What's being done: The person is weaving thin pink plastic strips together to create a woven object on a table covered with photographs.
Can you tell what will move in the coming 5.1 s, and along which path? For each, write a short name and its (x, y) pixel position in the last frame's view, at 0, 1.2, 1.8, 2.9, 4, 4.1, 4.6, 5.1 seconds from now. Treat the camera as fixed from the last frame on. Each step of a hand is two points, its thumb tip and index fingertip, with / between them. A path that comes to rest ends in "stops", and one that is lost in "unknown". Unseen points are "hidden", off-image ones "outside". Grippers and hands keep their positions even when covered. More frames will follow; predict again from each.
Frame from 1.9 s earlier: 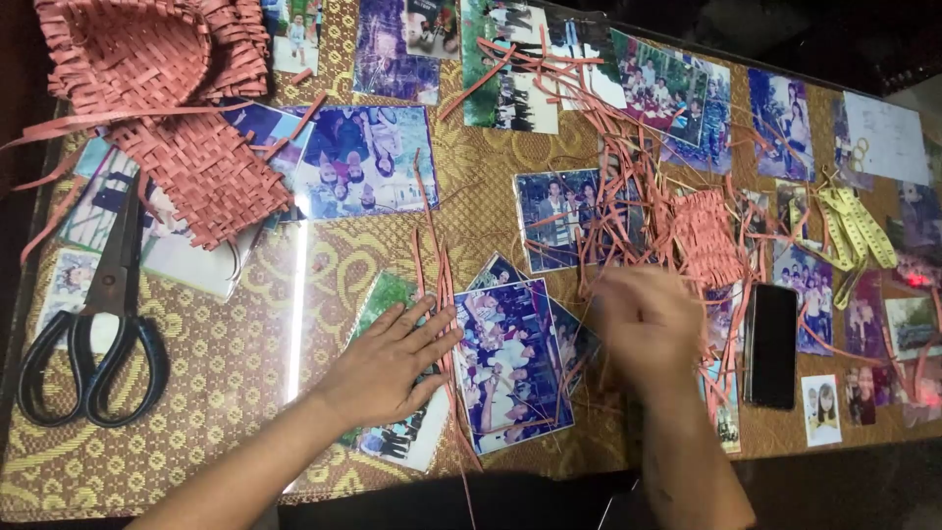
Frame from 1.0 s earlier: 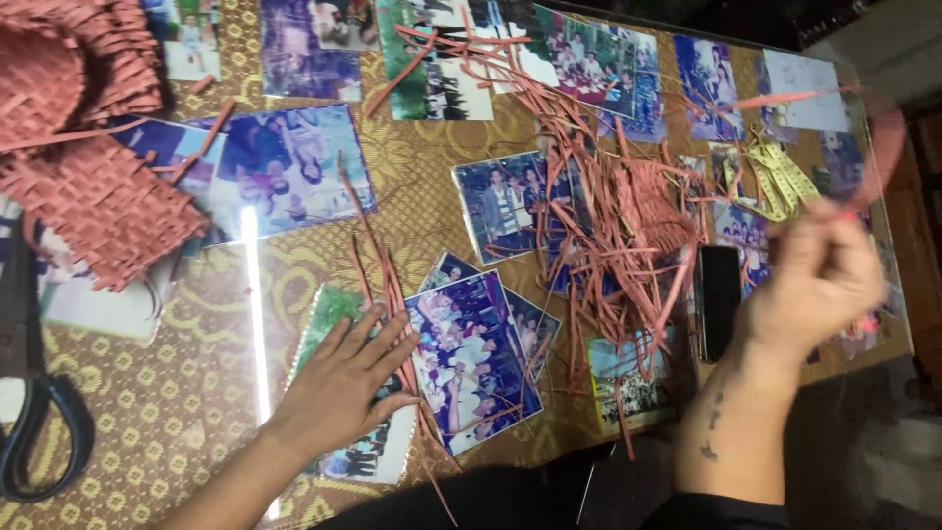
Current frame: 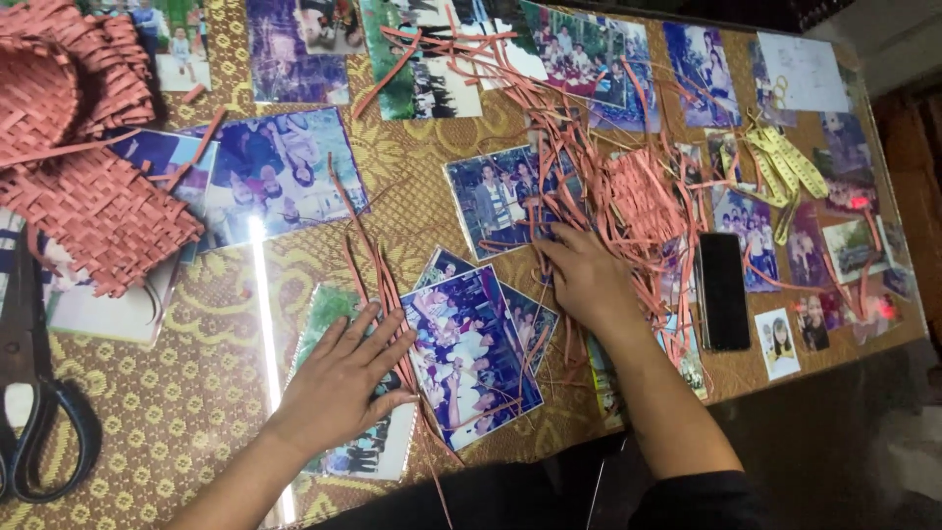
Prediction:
thin pink plastic strip: hidden (521, 363) (386, 287) (403, 373) hidden hidden hidden hidden
thin pink plastic strip: hidden hidden hidden hidden (500, 414) (544, 312) (449, 350) (424, 345)
right hand: (565, 271)/(538, 240) (515, 371)/(535, 395) (386, 257)/(380, 261) (450, 394)/(408, 401) (591, 400)/(568, 447) (552, 333)/(564, 396) (435, 293)/(425, 276) (428, 352)/(416, 332)

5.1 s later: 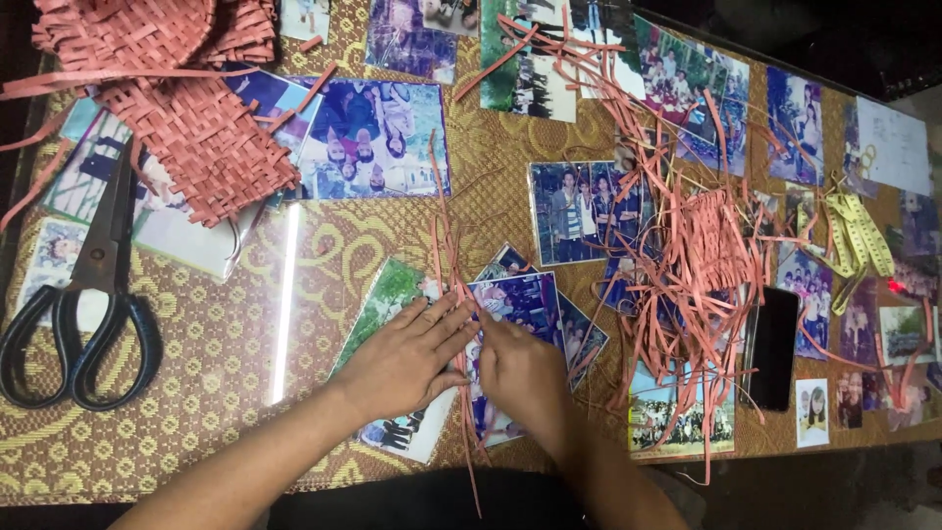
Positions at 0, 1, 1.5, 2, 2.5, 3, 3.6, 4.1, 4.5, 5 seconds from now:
thin pink plastic strip: (483, 331) (480, 361) (485, 359) (482, 323) (470, 303) (469, 296) (467, 296) (468, 303) (466, 325) hidden
right hand: (486, 339)/(476, 317) (464, 364)/(472, 334) (469, 365)/(467, 337) (498, 300)/(492, 284) (484, 257)/(476, 255) (494, 251)/(477, 249) (468, 267)/(468, 245) (480, 300)/(468, 287) (461, 391)/(479, 384) (503, 373)/(500, 330)

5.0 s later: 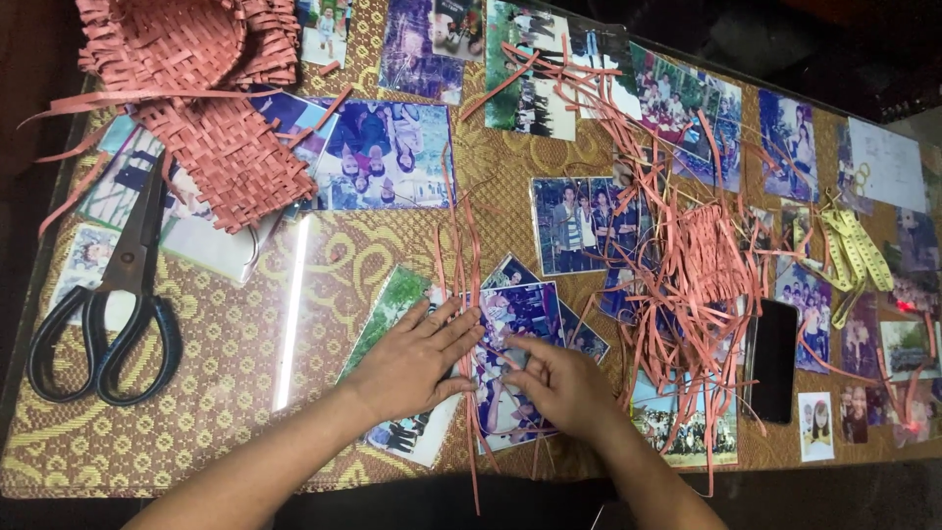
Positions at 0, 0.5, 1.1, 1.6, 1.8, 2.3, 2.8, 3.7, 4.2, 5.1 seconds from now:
bundle of thin pink strips: (465, 331) (469, 330) (470, 331) (465, 334) (466, 335) (466, 329) (472, 330) (469, 325) (471, 325) (481, 314)
right hand: (509, 377)/(507, 337) (525, 396)/(492, 367) (487, 380)/(491, 387) (485, 378)/(481, 380) (478, 405)/(474, 382) (475, 386)/(469, 343) (481, 400)/(480, 361) (487, 331)/(471, 296) (606, 302)/(609, 289) (687, 266)/(670, 263)

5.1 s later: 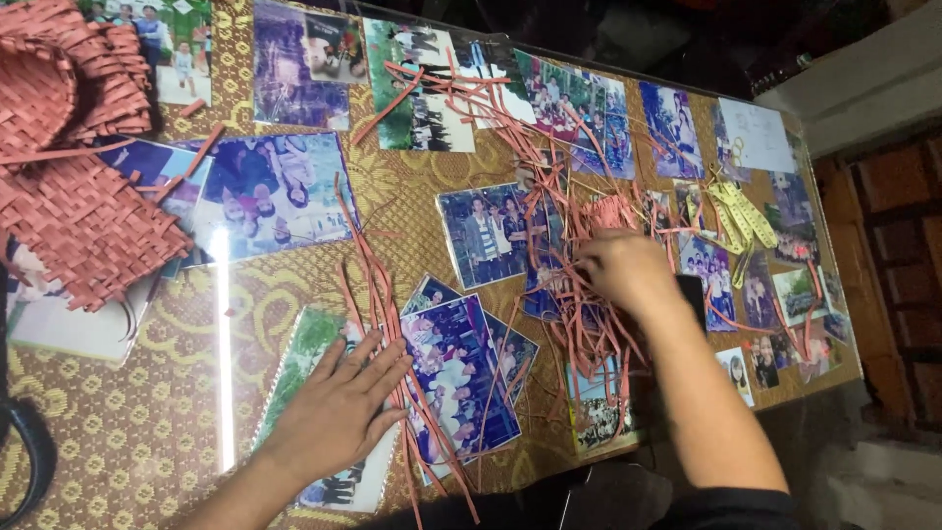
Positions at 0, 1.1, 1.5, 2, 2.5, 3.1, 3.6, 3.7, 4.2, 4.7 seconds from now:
thin pink plastic strip: hidden (442, 350) (433, 324) (443, 369) (436, 372) (458, 416) (487, 398) (505, 414) (512, 416) (462, 368)
right hand: (586, 257)/(572, 256) (424, 331)/(405, 302) (426, 319)/(415, 263) (436, 402)/(446, 335) (440, 415)/(442, 354) (438, 398)/(422, 360) (467, 395)/(444, 363) (468, 392)/(455, 380) (487, 371)/(483, 336) (457, 382)/(446, 331)

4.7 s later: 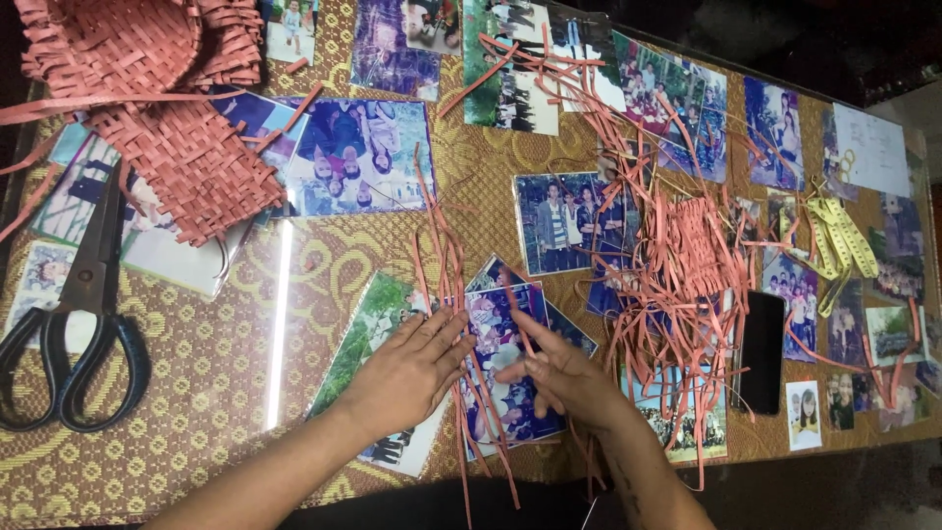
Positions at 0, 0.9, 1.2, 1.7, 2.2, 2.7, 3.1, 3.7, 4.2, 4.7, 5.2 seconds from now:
thin pink plastic strip: (530, 350) (512, 329) (488, 328) (479, 331) (525, 326) (557, 335) (548, 316) (497, 289) (480, 329) stops
right hand: (525, 363)/(516, 312) (514, 348)/(508, 333) (490, 340)/(483, 329) (486, 376)/(477, 326) (521, 356)/(516, 312) (550, 343)/(548, 316) (548, 326)/(531, 302) (506, 296)/(510, 266) (489, 341)/(496, 303) (484, 361)/(493, 311) (476, 359)/(482, 296)

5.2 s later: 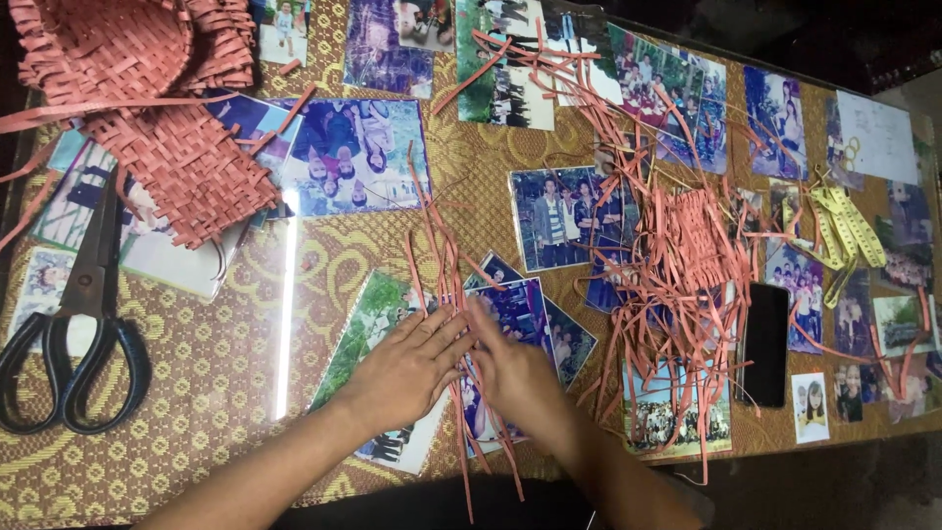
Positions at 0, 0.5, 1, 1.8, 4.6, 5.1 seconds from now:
long pink plastic strip: hidden hidden hidden hidden (894, 275) (843, 368)
right hand: (470, 358)/(475, 295) (476, 418)/(471, 370) (472, 422)/(469, 365) (450, 446)/(469, 363) (919, 284)/(909, 292) (881, 305)/(874, 318)

